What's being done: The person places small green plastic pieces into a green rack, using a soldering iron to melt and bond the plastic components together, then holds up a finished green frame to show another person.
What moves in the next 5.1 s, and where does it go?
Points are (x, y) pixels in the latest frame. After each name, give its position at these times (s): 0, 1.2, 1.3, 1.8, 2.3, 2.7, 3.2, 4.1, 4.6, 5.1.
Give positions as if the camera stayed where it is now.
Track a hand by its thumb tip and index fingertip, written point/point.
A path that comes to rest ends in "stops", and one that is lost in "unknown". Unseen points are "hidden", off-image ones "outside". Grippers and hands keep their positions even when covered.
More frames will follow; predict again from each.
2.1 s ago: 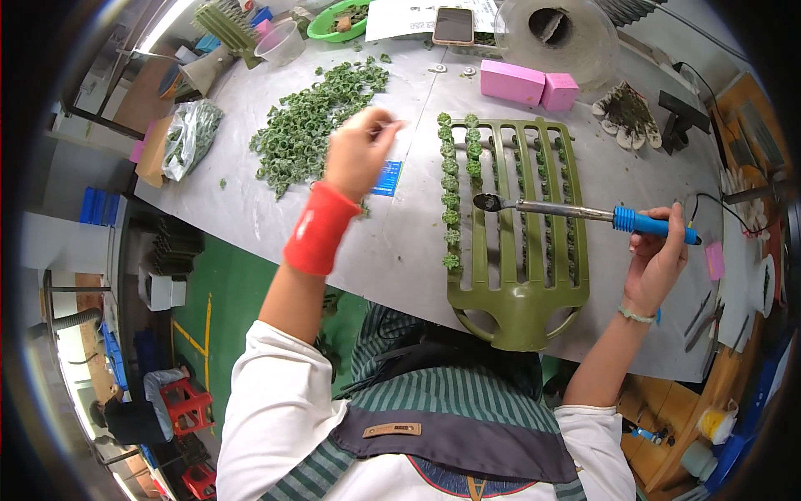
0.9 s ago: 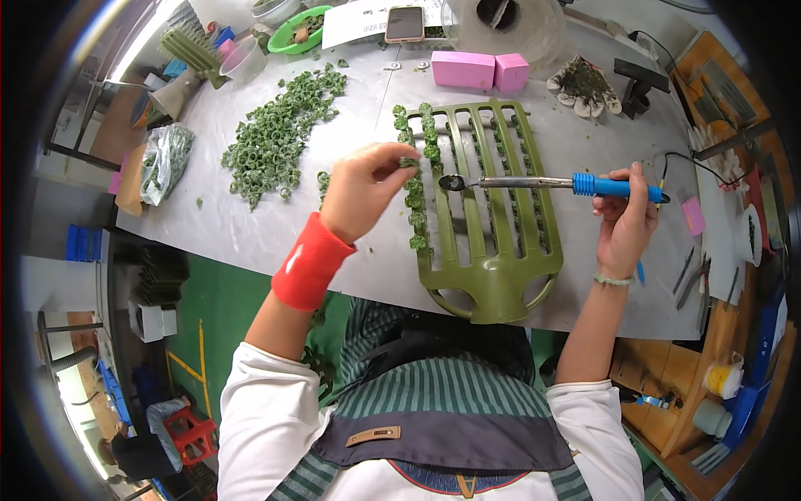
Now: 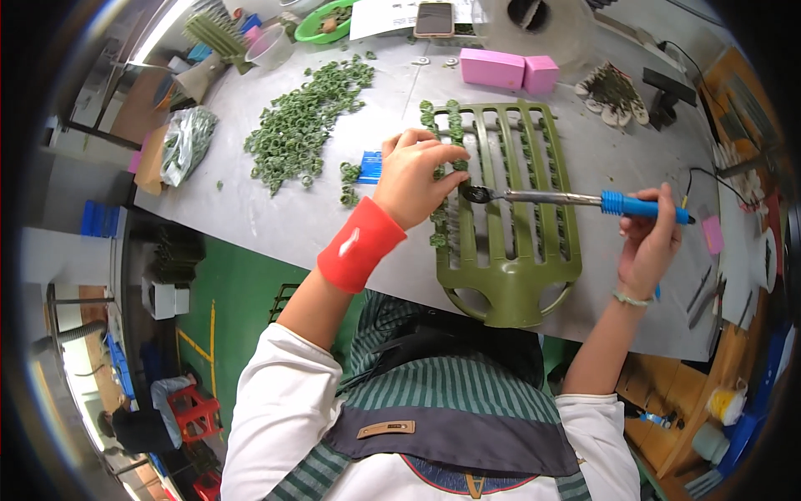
blue-handled soldering iron: (581, 199) (579, 207) (583, 207) (571, 197) (581, 209) (580, 216) (584, 215) (583, 226) (583, 231) (577, 225)
small green plastic piece: hidden (324, 141) (362, 148) (456, 180) stops
small green plastic piece: hidden hidden hidden hidden hidden (353, 172) (438, 192) (461, 200) stops
small green plastic piece: hidden hidden hidden hidden hidden hidden (330, 185) (330, 185) (335, 180) (458, 216)
left hand: (458, 173)/(462, 153) (334, 144)/(331, 137) (365, 155)/(369, 142) (452, 187)/(458, 170) (457, 191)/(463, 173) (353, 174)/(365, 163) (442, 207)/(452, 184) (421, 178)/(421, 160) (338, 170)/(332, 167) (454, 223)/(461, 205)
right hand: (668, 190)/(646, 197) (674, 192)/(650, 203) (676, 195)/(653, 205) (653, 189)/(630, 196) (671, 197)/(649, 205) (675, 198)/(651, 209) (675, 204)/(650, 213) (677, 210)/(655, 218) (680, 214)/(655, 222) (664, 213)/(642, 218)

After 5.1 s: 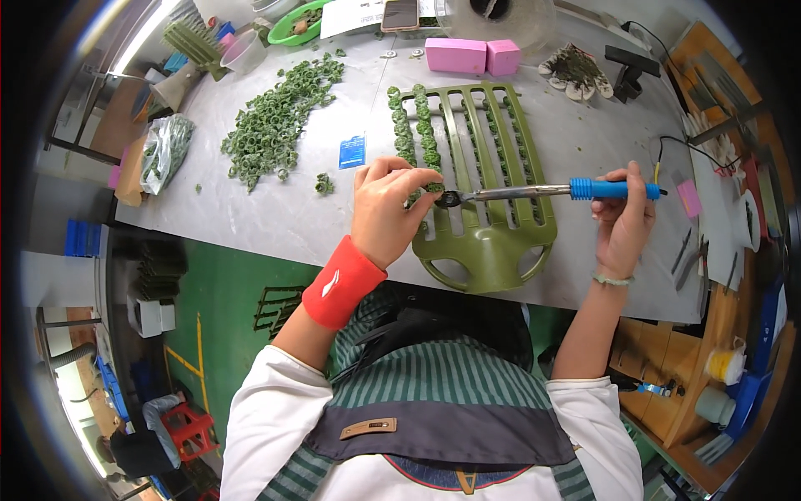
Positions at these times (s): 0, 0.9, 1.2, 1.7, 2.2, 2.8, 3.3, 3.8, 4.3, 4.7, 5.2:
blue-handled soldering iron: (551, 190) (561, 207) (565, 208) (552, 202) (572, 214) (574, 143) (536, 102) (558, 117) stops
small green plastic piece: hidden (320, 184) (344, 182) (438, 207) stops
small green plastic piece: hidden hidden hidden (331, 176) (331, 176) (370, 110) (441, 88) stops
small green plastic piece: hidden hidden hidden hidden hidden hidden hidden hidden hidden (323, 110) (378, 92)
left hand: (430, 197)/(435, 179) (324, 186)/(314, 186) (351, 192)/(351, 176) (433, 217)/(441, 198) (430, 210)/(434, 197) (375, 121)/(377, 104) (439, 96)/(442, 84) (429, 77)/(431, 69) (306, 120)/(324, 106) (329, 115)/(321, 118) (382, 103)/(388, 91)
right hand: (635, 170)/(614, 177) (656, 176)/(633, 189) (660, 179)/(635, 190) (634, 177)/(612, 187) (661, 182)/(638, 197) (659, 140)/(637, 147) (605, 97)/(586, 104) (633, 111)/(614, 118) (639, 112)/(618, 122) (647, 117)/(626, 126) (639, 115)/(620, 123)

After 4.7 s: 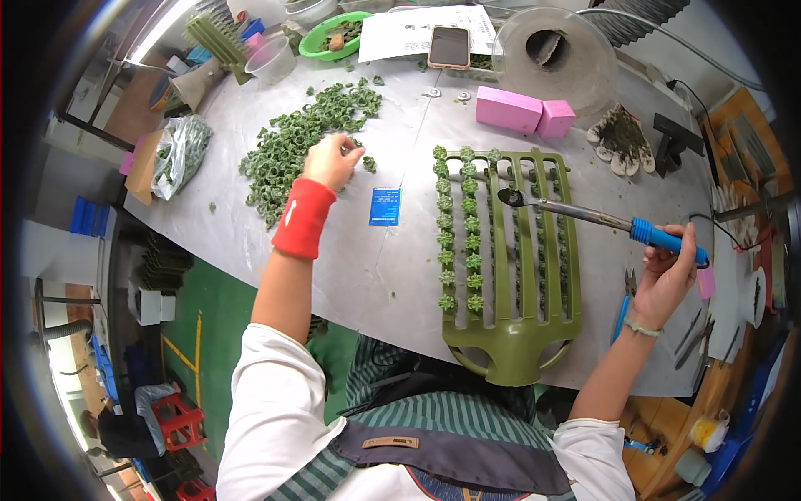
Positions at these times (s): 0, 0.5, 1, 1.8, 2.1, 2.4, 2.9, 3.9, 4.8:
blue-handled soldering iron: (608, 220) (607, 216) (596, 205) (597, 225) (602, 227) (600, 223) (601, 226) (606, 235) (605, 249)
small green plastic piece: (354, 147) (425, 152) (498, 170) stops
small green plastic piece: hidden hidden hidden (337, 177) (357, 171) (491, 183) (490, 183) (499, 188) (499, 188)
small green plastic piece: hidden hidden hidden hidden hidden hidden hidden (475, 194) (498, 202)
left hand: (361, 153)/(351, 153) (426, 163)/(434, 149) (495, 176)/(498, 161) (332, 193)/(336, 171) (363, 178)/(363, 166) (489, 192)/(498, 176) (489, 192)/(494, 177) (476, 205)/(482, 190) (421, 164)/(418, 149)
right hand: (693, 229)/(670, 233) (685, 224)/(664, 227) (666, 212)/(645, 213) (680, 226)/(656, 231) (682, 231)/(660, 234) (677, 228)/(655, 232) (678, 232)/(656, 235) (685, 240)/(664, 244) (690, 247)/(665, 254)

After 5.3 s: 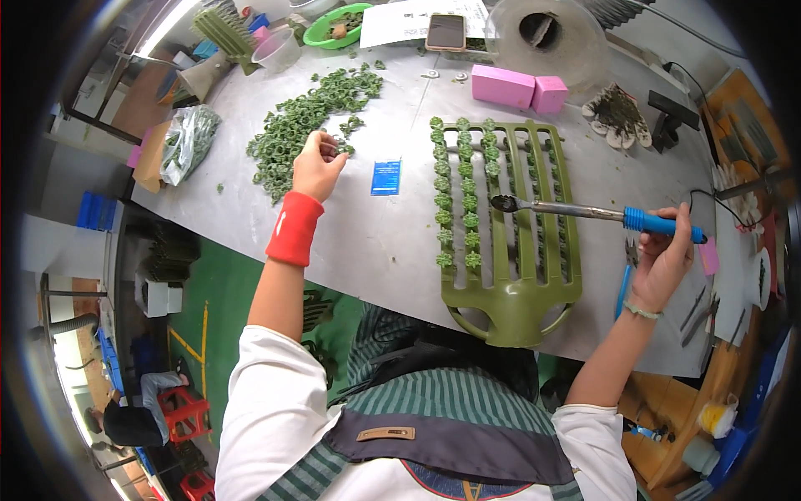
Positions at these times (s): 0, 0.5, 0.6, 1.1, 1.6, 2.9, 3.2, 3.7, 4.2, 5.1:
blue-handled soldering iron: (602, 213) (600, 211) (596, 207) (605, 217) (601, 223) (613, 239) (607, 241) (611, 242) (609, 241) (602, 235)
small green plastic piece: (340, 149) (487, 180) (488, 181) stops
small green plastic piece: hidden (351, 152) (351, 152) (351, 152) (341, 155) (495, 202) stops
small green plastic piece: hidden hidden hidden hidden hidden hidden hidden hidden (319, 175) (495, 216)
small green plastic piece: hidden hidden hidden hidden hidden hidden hidden (320, 202) (327, 219) (327, 219)
left hand: (346, 152)/(335, 143) (483, 189)/(490, 171) (486, 191)/(492, 175) (495, 194)/(500, 177) (343, 161)/(344, 149) (482, 191)/(483, 172) (306, 184)/(296, 188) (316, 203)/(331, 191) (314, 178)/(318, 169) (496, 227)/(503, 211)
right hand: (686, 209)/(664, 215) (678, 208)/(657, 214) (672, 205)/(650, 211) (685, 216)/(662, 223) (690, 217)/(665, 225) (697, 232)/(674, 240) (694, 230)/(672, 240) (699, 232)/(676, 242) (700, 232)/(677, 242) (680, 228)/(659, 233)

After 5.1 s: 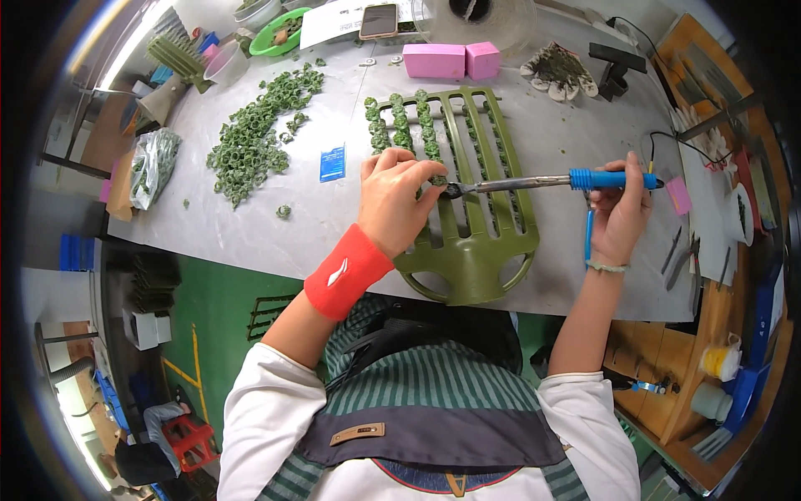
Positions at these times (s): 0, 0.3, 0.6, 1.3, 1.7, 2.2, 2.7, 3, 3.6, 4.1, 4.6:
blue-handled soldering iron: (552, 180) (546, 180) (567, 190) (563, 197) (560, 195) (561, 198) (567, 207) (568, 206) (562, 207) (575, 211) (624, 182)
small green plastic piece: (284, 212) (284, 212) (284, 212) (297, 194) (435, 199) (439, 199) (442, 197) (442, 197) (442, 197) (442, 197) hidden
small green plastic piece: hidden hidden hidden hidden hidden hidden (279, 165) (283, 179) (444, 220) (453, 219) (450, 214)
left hand: (440, 190)/(443, 173) (437, 189)/(443, 174) (440, 190)/(439, 169) (306, 201)/(301, 184) (432, 207)/(439, 188) (439, 207)/(444, 190) (279, 171)/(282, 157) (290, 182)/(282, 177) (441, 227)/(447, 209) (442, 226)/(448, 210) (459, 307)/(479, 279)
right hand: (634, 159)/(613, 169) (625, 159)/(604, 169) (655, 167)/(633, 179) (658, 169)/(634, 181) (646, 170)/(625, 181) (649, 171)/(629, 184) (660, 174)/(636, 189) (663, 174)/(638, 187) (647, 178)/(625, 190) (658, 184)/(637, 196) (696, 203)/(677, 205)

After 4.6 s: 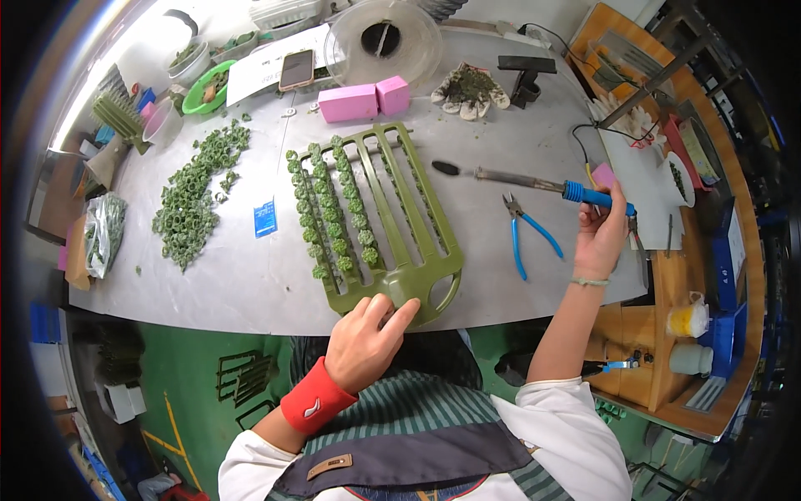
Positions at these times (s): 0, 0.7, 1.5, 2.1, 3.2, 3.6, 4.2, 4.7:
blue-handled soldering iron: (541, 184) (540, 129) (517, 114) (511, 109) (517, 120) stops
blue-handled cutting pliers: (523, 223) (523, 223) (523, 223) (602, 148) (589, 118) (588, 118) (584, 118) (579, 117)
green slotted plastic rack: (373, 223) (362, 211) stops
left hand: (400, 334)/(412, 305) (407, 338)/(415, 303) (535, 139)/(540, 157) (494, 150)/(504, 164) (499, 171)/(492, 166) (500, 171)/(491, 164) (500, 173)/(487, 166) (499, 175)/(484, 165)
right hand: (618, 185)/(598, 192) (596, 154)/(580, 152) (513, 236)/(548, 202) (604, 174)/(607, 146) (601, 146)/(607, 107) (601, 147)/(605, 107) (599, 145)/(599, 107) (591, 144)/(592, 115)

